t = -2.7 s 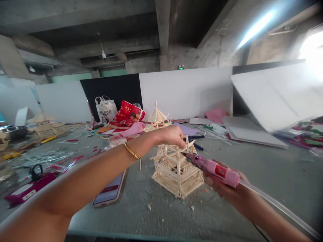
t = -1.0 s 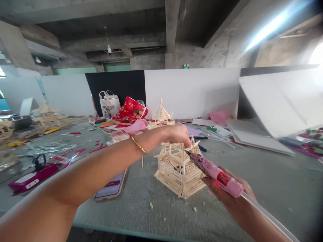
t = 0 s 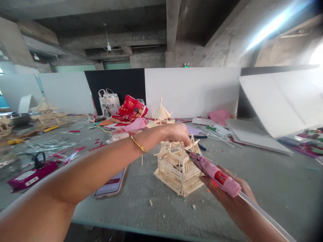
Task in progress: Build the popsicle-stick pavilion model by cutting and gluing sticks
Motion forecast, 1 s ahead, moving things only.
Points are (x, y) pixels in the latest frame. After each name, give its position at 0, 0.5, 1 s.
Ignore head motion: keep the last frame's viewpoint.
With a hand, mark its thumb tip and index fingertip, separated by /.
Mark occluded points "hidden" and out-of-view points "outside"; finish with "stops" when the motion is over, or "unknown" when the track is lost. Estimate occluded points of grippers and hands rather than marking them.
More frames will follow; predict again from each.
right hand: (204, 180)/(203, 170) (203, 178)/(204, 174) (202, 176)/(205, 177)

